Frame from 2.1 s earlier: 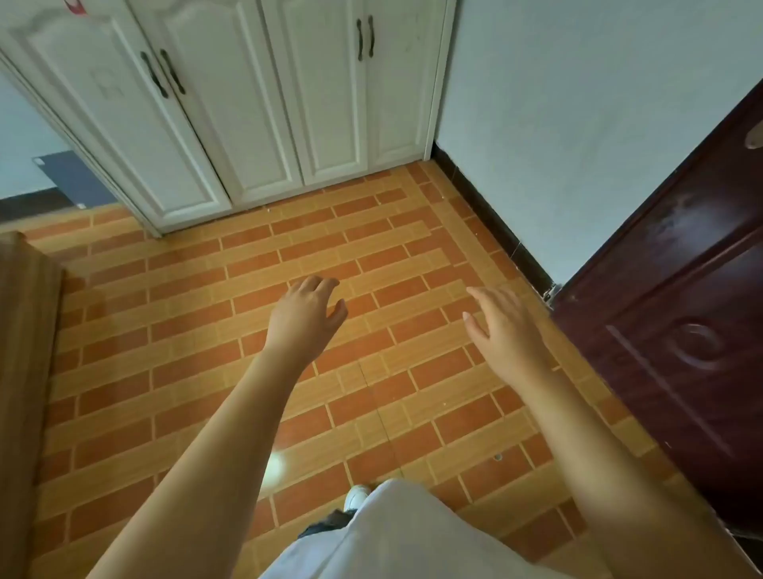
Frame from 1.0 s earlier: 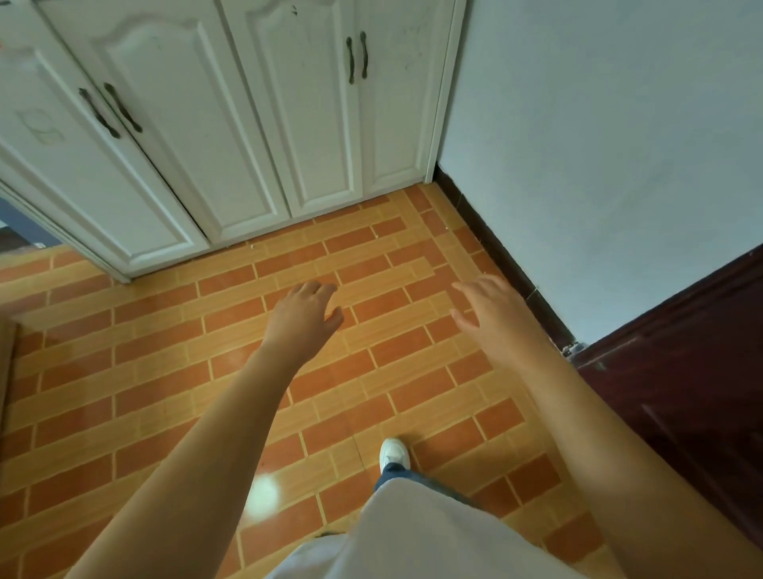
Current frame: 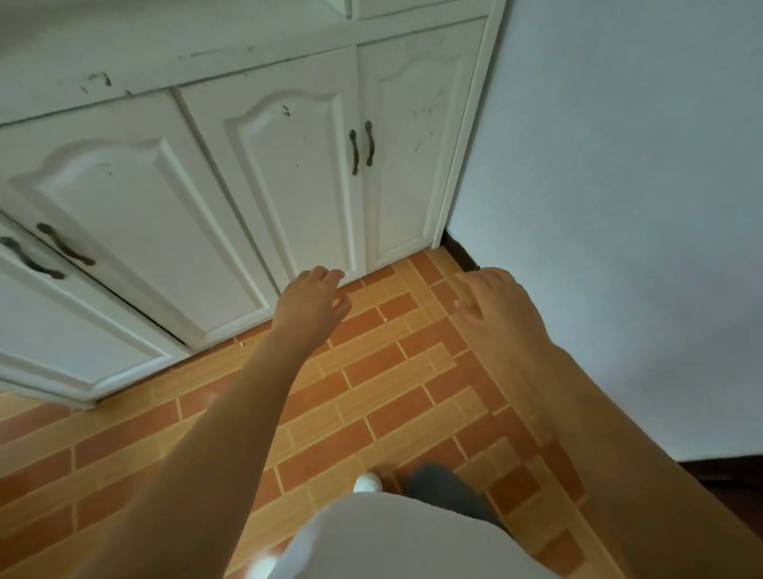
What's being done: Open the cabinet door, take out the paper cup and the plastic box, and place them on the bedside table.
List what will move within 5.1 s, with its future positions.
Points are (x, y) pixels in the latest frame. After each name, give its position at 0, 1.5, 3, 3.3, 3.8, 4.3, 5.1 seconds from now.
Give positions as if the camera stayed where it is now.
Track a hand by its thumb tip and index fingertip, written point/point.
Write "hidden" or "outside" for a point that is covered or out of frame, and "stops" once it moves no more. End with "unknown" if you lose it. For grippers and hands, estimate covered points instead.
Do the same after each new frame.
white-framed glass cabinet door: (411, 6) (411, 6) outside outside outside outside outside
left hand: (347, 291)/(340, 270) (343, 50)/(339, 38) outside outside outside outside outside
right hand: (460, 297)/(459, 272) (406, 48)/(410, 29) outside outside outside outside outside

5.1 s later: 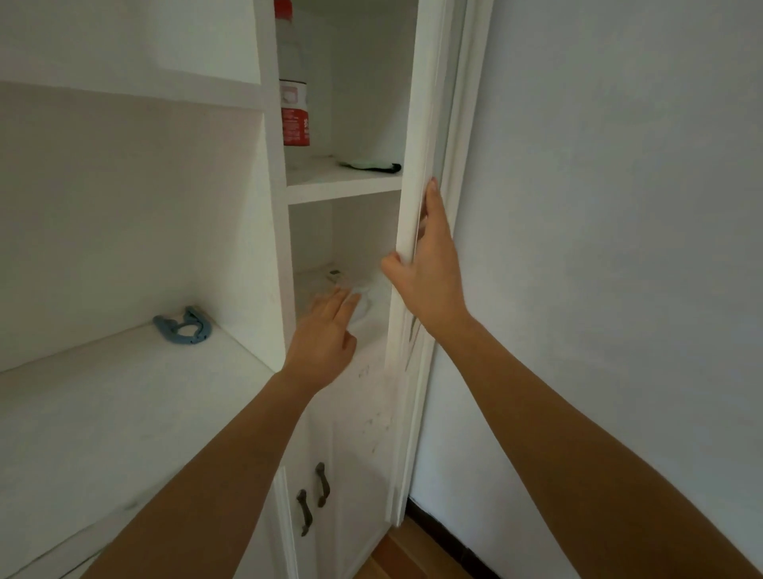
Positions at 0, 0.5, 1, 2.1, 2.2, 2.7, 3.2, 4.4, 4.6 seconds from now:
white-framed glass cabinet door: (435, 155) (475, 190) (500, 198) (552, 196) (556, 195) (556, 199) (469, 262) stops
left hand: (349, 328)/(355, 288) (356, 375)/(350, 340) (374, 380)/(351, 345) (412, 355)/(402, 332) (411, 356)/(402, 334) (406, 366)/(396, 343) (375, 351)/(370, 321) (323, 334)/(305, 322) (317, 334)/(308, 341)
right hand: (380, 251)/(432, 178) (459, 260)/(498, 209) (519, 266)/(557, 225) (614, 265)/(675, 231) (617, 263)/(677, 230) (609, 273)/(667, 237) (510, 285)/(519, 253) (367, 310)/(374, 286) (345, 310)/(354, 288)

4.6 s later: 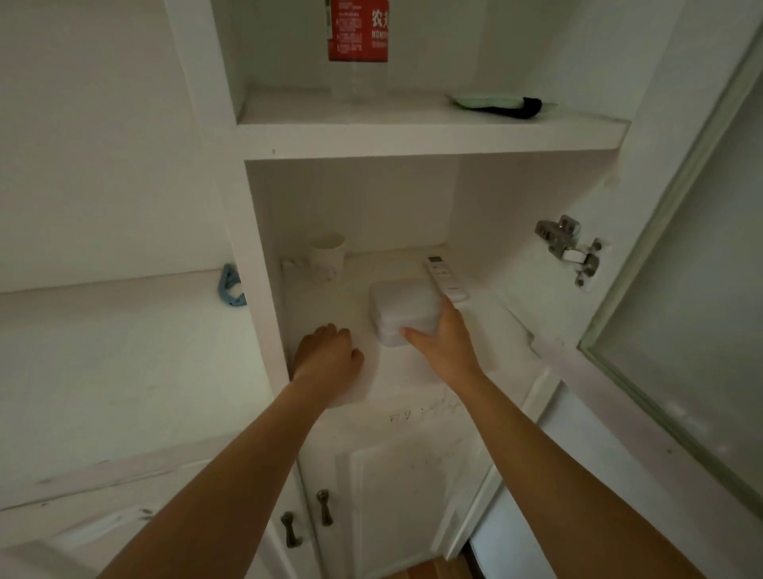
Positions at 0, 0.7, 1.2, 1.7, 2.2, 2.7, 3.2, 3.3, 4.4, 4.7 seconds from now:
white paper cup: (328, 255) (328, 255) (328, 255) (328, 255) (328, 255) (328, 255) (327, 250) (327, 249) (345, 281) (342, 321)
white square plastic box: (405, 310) (405, 303) (410, 305) (419, 308) (417, 310) (419, 288) (431, 277) (430, 277) (447, 298) (449, 341)
left hand: (351, 345)/(342, 347) (347, 341)/(343, 337) (345, 339)/(342, 341) (346, 340)/(342, 336) (349, 338)/(342, 331) (348, 306)/(326, 288) (348, 269)/(298, 261) (346, 267)/(299, 259) (365, 296)/(334, 291) (364, 344)/(319, 328)
right hand: (393, 327)/(430, 295) (377, 326)/(448, 295) (386, 326)/(446, 289) (422, 292)/(451, 283) (446, 296)/(450, 295) (445, 277)/(452, 275) (458, 263)/(465, 263) (458, 263)/(463, 263) (487, 290)/(479, 290) (498, 339)/(489, 335)

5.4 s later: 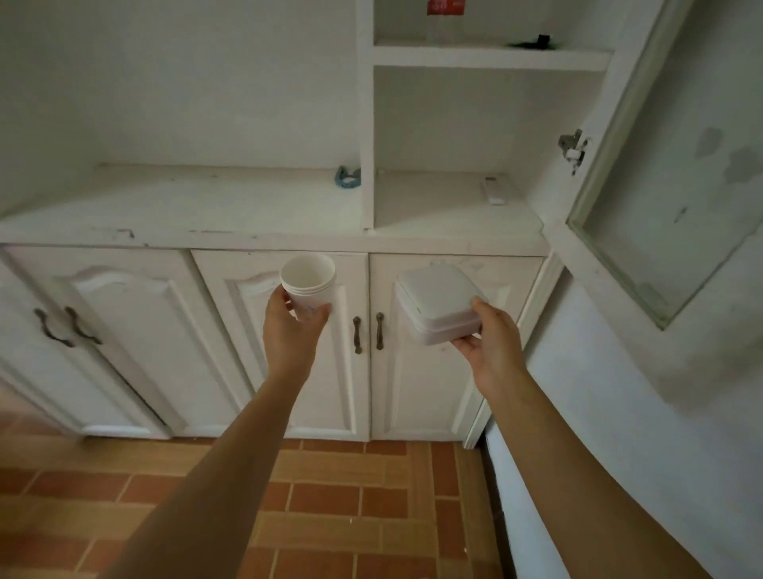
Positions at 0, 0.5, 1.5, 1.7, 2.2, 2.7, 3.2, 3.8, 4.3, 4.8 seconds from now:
white paper cup: (309, 283) (143, 459) hidden hidden hidden hidden hidden hidden hidden hidden
white square plastic box: (439, 303) (324, 391) hidden hidden hidden hidden hidden hidden hidden hidden
left hand: (328, 304)/(293, 283) (188, 467)/(126, 456) unknown
right hand: (470, 300)/(470, 301) (358, 381)/(357, 372) outside unknown

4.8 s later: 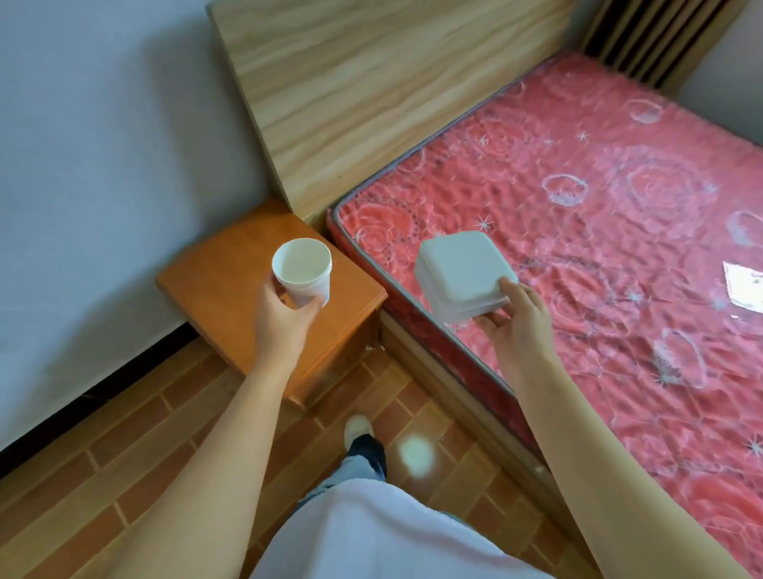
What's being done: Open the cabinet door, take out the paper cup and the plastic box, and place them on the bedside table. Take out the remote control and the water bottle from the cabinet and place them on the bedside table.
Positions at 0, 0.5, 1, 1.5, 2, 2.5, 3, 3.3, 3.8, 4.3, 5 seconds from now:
white paper cup: (303, 270) (199, 226) (185, 242) (213, 244) (224, 255) (217, 247) stops
white square plastic box: (464, 276) (344, 196) (304, 189) (281, 216) (274, 230) (267, 228) (263, 228) (262, 230) (257, 231) (250, 235) (250, 235)
left hand: (324, 293)/(281, 266) (233, 241)/(185, 229) (221, 251)/(170, 252) (238, 247)/(202, 250) (242, 261)/(215, 261) (235, 253)/(207, 253) (235, 272)/(209, 269) (236, 274)/(209, 271) (236, 274)/(209, 270) (200, 264)/(179, 254) (50, 323)/outside
right hand: (499, 283)/(500, 287) (373, 196)/(378, 197) (328, 182)/(331, 180) (296, 208)/(299, 208) (287, 226)/(291, 224) (278, 222)/(284, 220) (277, 221)/(282, 222) (277, 224)/(284, 223) (272, 227)/(279, 225) (261, 212)/(255, 201) (163, 215)/(123, 205)

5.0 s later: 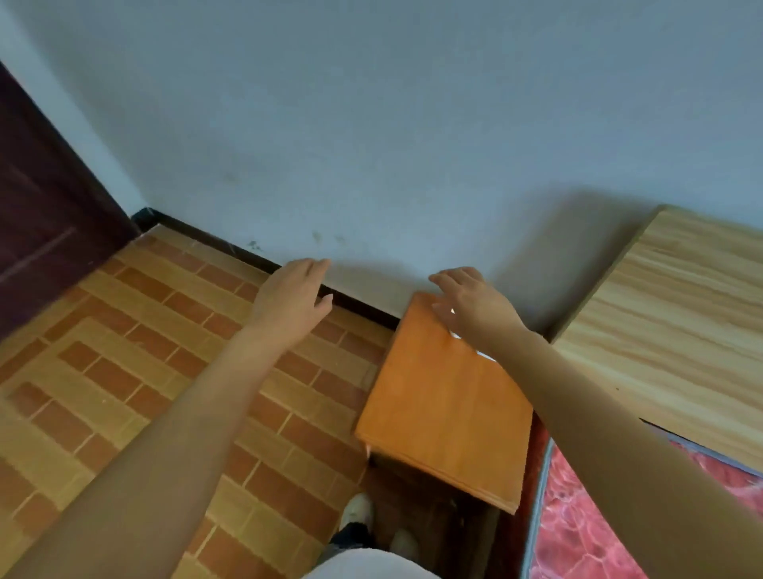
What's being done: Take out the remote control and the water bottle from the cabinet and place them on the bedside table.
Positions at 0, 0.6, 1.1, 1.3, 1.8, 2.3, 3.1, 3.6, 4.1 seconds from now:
left hand: (333, 287)/(327, 251) outside outside outside outside outside outside outside unknown
right hand: (438, 299)/(431, 271) (69, 444)/(58, 407) outside outside outside outside outside outside outside

